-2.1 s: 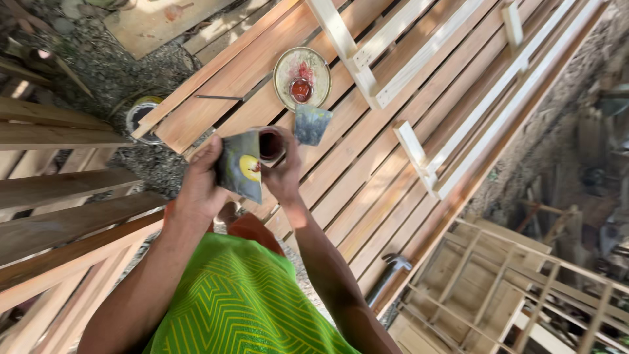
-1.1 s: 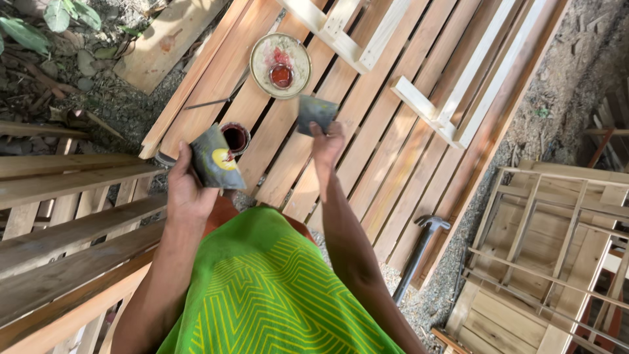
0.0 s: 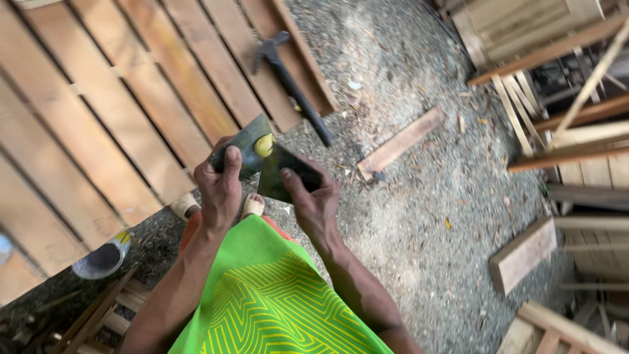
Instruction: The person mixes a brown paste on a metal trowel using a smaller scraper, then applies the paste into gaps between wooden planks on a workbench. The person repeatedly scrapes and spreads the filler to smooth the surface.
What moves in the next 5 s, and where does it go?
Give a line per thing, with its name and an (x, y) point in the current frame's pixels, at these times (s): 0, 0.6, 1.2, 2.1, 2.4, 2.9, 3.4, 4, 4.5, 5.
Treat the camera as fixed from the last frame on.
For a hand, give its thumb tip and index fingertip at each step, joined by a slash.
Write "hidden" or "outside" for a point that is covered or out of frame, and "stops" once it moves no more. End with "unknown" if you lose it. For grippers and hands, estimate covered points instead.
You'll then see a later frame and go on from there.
metal scraper plate with ochre paste: (246, 148) (381, 187) (380, 188) (374, 188) (369, 189) (371, 186) (365, 170) (369, 179) (360, 179) (360, 185)
smaller grey metal scraper: (286, 174) (418, 203) (421, 196) (403, 204) (407, 199) (405, 191) (399, 188) (396, 190) (397, 191) (405, 194)
left hand: (232, 148)/(246, 143) (374, 175)/(374, 184) (374, 176)/(376, 182) (367, 187)/(369, 191) (363, 181)/(362, 181) (363, 184)/(362, 189) (357, 172)/(361, 174) (359, 177)/(361, 171) (349, 185)/(351, 176) (348, 188)/(346, 173)
right hand: (285, 173)/(289, 158) (395, 214)/(399, 204) (398, 209)/(402, 198) (388, 220)/(385, 211) (393, 209)/(390, 202) (393, 207)/(390, 200) (391, 207)/(384, 199) (387, 206)/(383, 197) (382, 213)/(379, 206) (382, 209)/(381, 203)

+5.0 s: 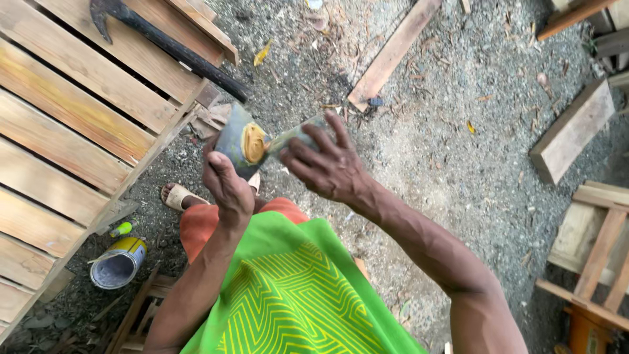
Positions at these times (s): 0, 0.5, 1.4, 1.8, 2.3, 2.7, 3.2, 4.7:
metal scraper plate with ochre paste: (243, 142) (244, 145) (250, 144) (245, 150) (222, 147) (224, 145) (251, 129) (243, 153)
smaller grey metal scraper: (299, 137) (298, 138) (285, 136) (280, 126) (261, 138) (265, 126) (254, 135) (310, 136)
left hand: (214, 155)/(227, 131) (219, 164)/(229, 138) (230, 158)/(247, 142) (223, 155)/(236, 137) (203, 163)/(223, 141) (198, 147)/(215, 130) (215, 125)/(243, 115) (206, 136)/(244, 134)
right hand: (289, 162)/(277, 157) (295, 173)/(282, 158) (292, 169)/(280, 159) (285, 149)/(272, 143) (277, 160)/(257, 157) (269, 146)/(252, 141) (267, 158)/(259, 147) (321, 130)/(326, 125)

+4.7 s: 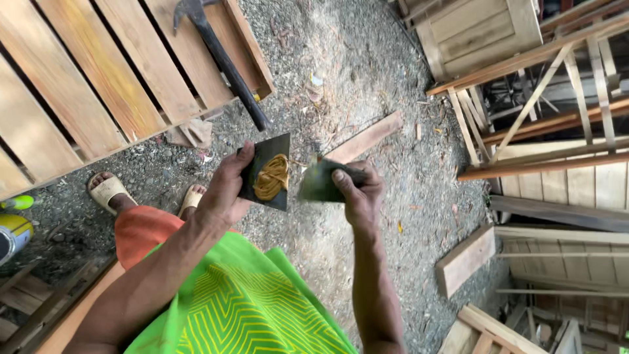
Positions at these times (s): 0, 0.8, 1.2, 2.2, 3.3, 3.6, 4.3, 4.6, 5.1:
metal scraper plate with ochre paste: (266, 173) (260, 151) (294, 163) (279, 158) (303, 161) (268, 172) (246, 157) (244, 154) (245, 160)
smaller grey metal scraper: (324, 181) (294, 189) (307, 174) (309, 175) (323, 168) (301, 184) (280, 168) (278, 180) (284, 188)
left hand: (246, 147)/(273, 158) (230, 145)/(230, 169) (274, 170)/(278, 159) (272, 140)/(279, 145) (280, 175)/(283, 162) (251, 152)/(266, 160) (226, 138)/(242, 144) (218, 137)/(224, 127) (223, 141)/(246, 140)
right hand: (337, 179)/(338, 178) (303, 185)/(308, 176) (316, 170)/(321, 164) (309, 207)/(314, 178) (325, 169)/(328, 163) (304, 208)/(315, 202) (287, 200)/(284, 171) (278, 207)/(271, 181) (291, 223)/(289, 193)

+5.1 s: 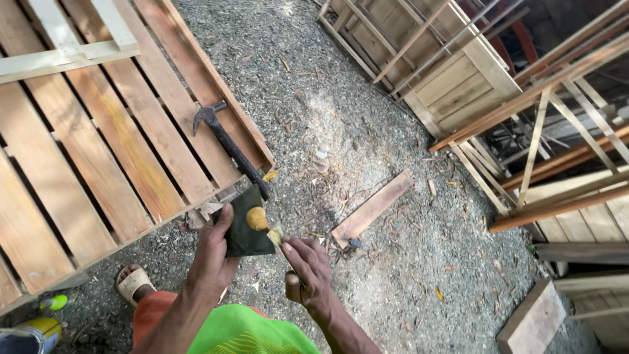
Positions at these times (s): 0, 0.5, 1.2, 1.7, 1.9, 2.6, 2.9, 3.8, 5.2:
metal scraper plate with ochre paste: (247, 223) (260, 232) (265, 243) (179, 225) (106, 247) outside outside outside outside
smaller grey metal scraper: (276, 239) (286, 250) (310, 265) (293, 241) (251, 211) outside outside outside outside
left hand: (227, 209)/(247, 206) (238, 216)/(256, 214) (258, 220)/(272, 223) (144, 214)/(169, 204) (57, 253)/(82, 235) outside outside outside outside
right hand: (285, 270)/(281, 243) (290, 286)/(288, 259) (315, 244)/(323, 244) (298, 227)/(300, 226) (252, 204)/(252, 197) outside outside outside outside

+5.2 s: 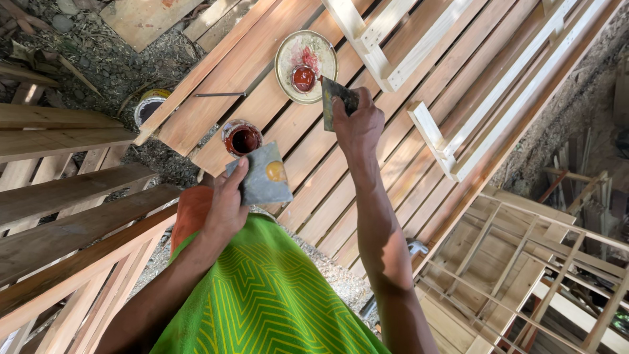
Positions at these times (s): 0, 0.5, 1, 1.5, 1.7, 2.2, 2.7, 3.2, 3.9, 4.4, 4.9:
metal scraper plate with ochre paste: (261, 176) (310, 104) (313, 171) (365, 237) (386, 290) outside outside outside outside outside outside
smaller grey metal scraper: (336, 102) (353, 129) (346, 183) (401, 275) (421, 333) outside outside outside outside outside outside
left hand: (241, 162)/(249, 169) (292, 85)/(304, 93) (306, 160)/(316, 166) (365, 229)/(352, 240) (388, 281)/(376, 288) outside outside outside outside outside outside
right hand: (337, 99)/(349, 98) (356, 125)/(366, 125) (346, 195)/(343, 187) (384, 285)/(393, 284) (399, 337)/(412, 341) outside outside outside outside outside outside

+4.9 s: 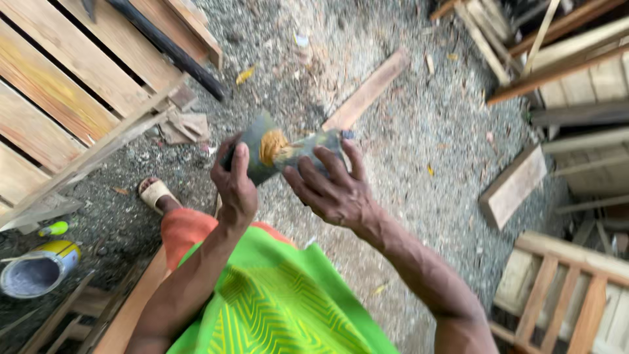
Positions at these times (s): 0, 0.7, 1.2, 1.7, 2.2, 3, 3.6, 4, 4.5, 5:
metal scraper plate with ochre paste: (258, 148) (256, 134) (253, 142) (267, 151) (286, 150) (303, 176) (287, 182) (295, 188) (299, 184) (309, 185)
smaller grey metal scraper: (313, 150) (306, 143) (317, 145) (323, 145) (315, 155) (363, 175) (324, 198) (319, 185) (324, 178) (341, 184)
left hand: (236, 151)/(246, 141) (240, 139)/(246, 128) (234, 145)/(242, 131) (248, 142)/(258, 132) (262, 132)/(278, 130) (287, 145)/(306, 150) (272, 152)/(296, 156) (284, 155)/(301, 158) (285, 156)/(300, 159) (294, 160)/(307, 165)
right hand: (305, 187)/(295, 172) (305, 171)/(291, 159) (307, 176)/(290, 163) (311, 168)/(299, 155) (321, 177)/(322, 160) (375, 153)/(381, 159) (328, 181)/(333, 174) (325, 159)/(323, 154) (324, 152)/(306, 155) (342, 140)/(317, 146)

